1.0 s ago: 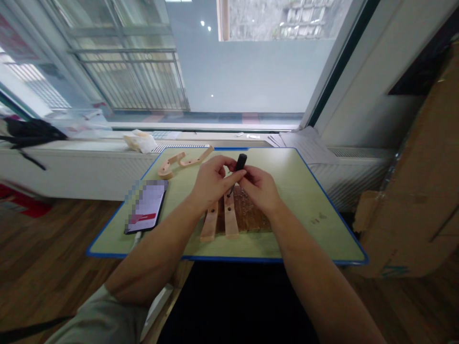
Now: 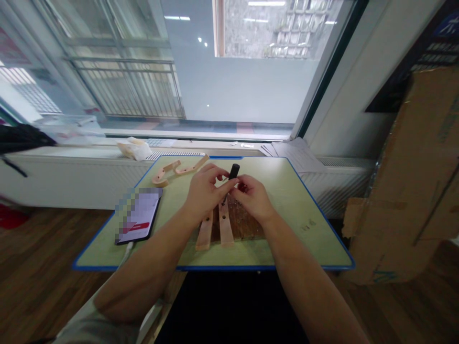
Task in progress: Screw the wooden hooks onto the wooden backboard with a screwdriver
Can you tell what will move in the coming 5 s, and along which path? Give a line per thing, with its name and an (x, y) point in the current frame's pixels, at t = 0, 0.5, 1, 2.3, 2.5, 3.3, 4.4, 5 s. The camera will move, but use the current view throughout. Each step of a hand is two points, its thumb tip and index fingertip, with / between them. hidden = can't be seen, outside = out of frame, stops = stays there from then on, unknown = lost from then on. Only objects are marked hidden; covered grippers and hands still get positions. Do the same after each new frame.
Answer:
left hand: (235, 179)/(230, 177) (235, 179)/(231, 177) (234, 180)/(231, 177) (233, 178)/(231, 177) (236, 181)/(230, 176) (234, 178)/(233, 173) (231, 175)/(231, 171) (230, 176)/(228, 168)

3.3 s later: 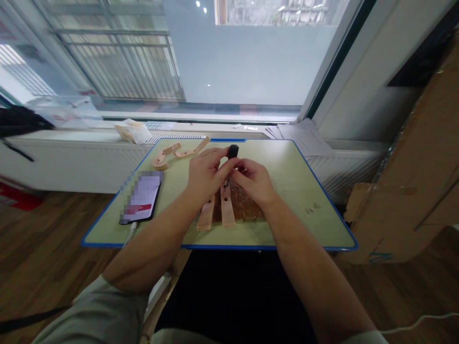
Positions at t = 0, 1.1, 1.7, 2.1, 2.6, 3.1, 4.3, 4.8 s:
left hand: (236, 159)/(235, 153) (234, 155)/(234, 151) (232, 156)/(230, 148) (230, 155)/(231, 147) (230, 155)/(231, 148) (230, 152)/(231, 153) (230, 153)/(226, 152) (231, 155)/(228, 151)

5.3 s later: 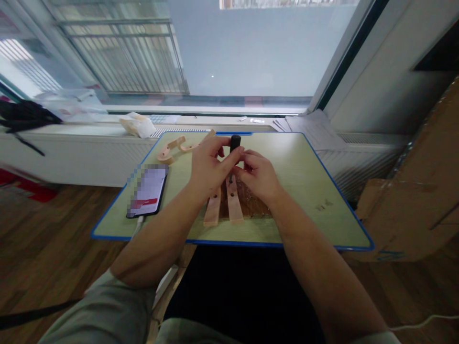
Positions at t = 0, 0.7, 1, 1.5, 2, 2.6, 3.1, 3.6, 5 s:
black-handled screwdriver: (235, 151) (237, 159) (240, 160) (243, 158) (242, 158) (231, 153) (233, 151) (231, 156) (235, 153)
left hand: (239, 149)/(236, 146) (230, 184)/(230, 184) (230, 183)/(228, 187) (229, 182)/(232, 186) (230, 182)/(233, 185) (233, 181)/(234, 185) (232, 182)/(235, 185) (232, 180)/(234, 184) (233, 180)/(236, 180)
right hand: (230, 167)/(230, 166) (232, 164)/(235, 159) (235, 164)/(232, 154) (238, 163)/(236, 156) (236, 164)/(234, 159) (228, 161)/(218, 139) (231, 157)/(229, 149) (229, 159)/(226, 153) (234, 146)/(231, 144)

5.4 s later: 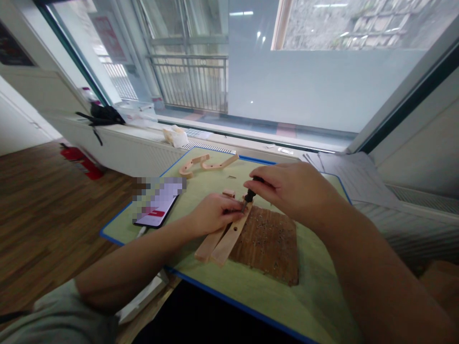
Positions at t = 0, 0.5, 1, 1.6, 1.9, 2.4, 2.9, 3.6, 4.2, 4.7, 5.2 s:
black-handled screwdriver: (251, 193) (250, 192) (249, 191) (247, 192) (247, 191) (249, 192) (251, 190) (252, 183) (263, 186) stops
light wooden hook: (235, 230) (236, 230) (235, 229) (235, 229) (235, 229) (235, 229) (237, 228) (248, 221) (252, 224) stops
left hand: (242, 215)/(247, 216) (242, 215)/(246, 216) (243, 215)/(246, 216) (243, 214)/(246, 216) (242, 214)/(245, 217) (241, 214)/(244, 217) (242, 213)/(247, 215) (252, 208)/(254, 208) (257, 211)/(257, 213) (246, 221)/(262, 209) (248, 222)/(260, 209)
right hand: (247, 184)/(255, 188) (252, 188)/(248, 181) (249, 182)/(239, 172) (249, 186)/(236, 178) (243, 185)/(242, 180) (244, 187)/(245, 184) (255, 183)/(238, 177) (253, 167)/(245, 166) (265, 183)/(263, 165) (267, 186)/(267, 158) (262, 186)/(272, 167)

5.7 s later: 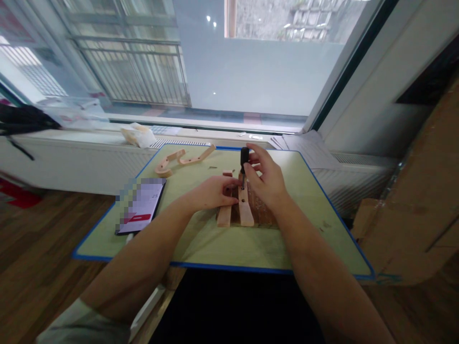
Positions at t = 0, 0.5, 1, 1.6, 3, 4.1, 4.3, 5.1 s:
left hand: (237, 201)/(244, 189) (230, 188)/(238, 189) (248, 162)/(248, 158) (254, 152)/(240, 154) (253, 157)/(252, 159) (257, 155)/(249, 154) (259, 158)/(254, 150) (258, 158)/(255, 155)
right hand: (248, 165)/(245, 144) (238, 168)/(243, 160) (241, 168)/(242, 162) (240, 170)/(245, 167) (240, 172)/(241, 166) (241, 172)/(242, 161) (242, 170)/(244, 162) (242, 169)/(244, 167)

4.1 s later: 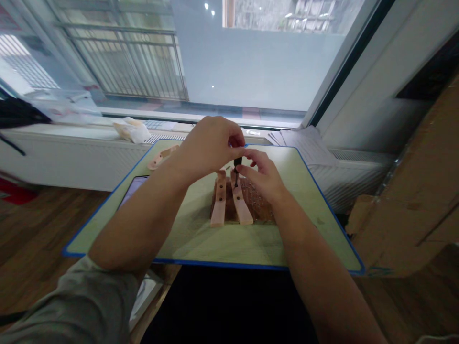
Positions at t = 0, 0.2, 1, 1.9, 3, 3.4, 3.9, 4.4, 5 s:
left hand: (250, 150)/(242, 150) (252, 154)/(247, 146) (251, 154)/(248, 151) (251, 150)/(242, 150) (248, 153)/(235, 152) (249, 156)/(240, 158) (249, 155)/(237, 156) (251, 160)/(246, 159) (245, 156)/(242, 153)
right hand: (235, 168)/(236, 157) (236, 166)/(237, 158) (235, 165)/(238, 163) (237, 165)/(235, 159) (230, 171)/(237, 166) (236, 170)/(234, 161) (235, 170)/(240, 165) (232, 171)/(240, 169) (239, 168)/(237, 165)

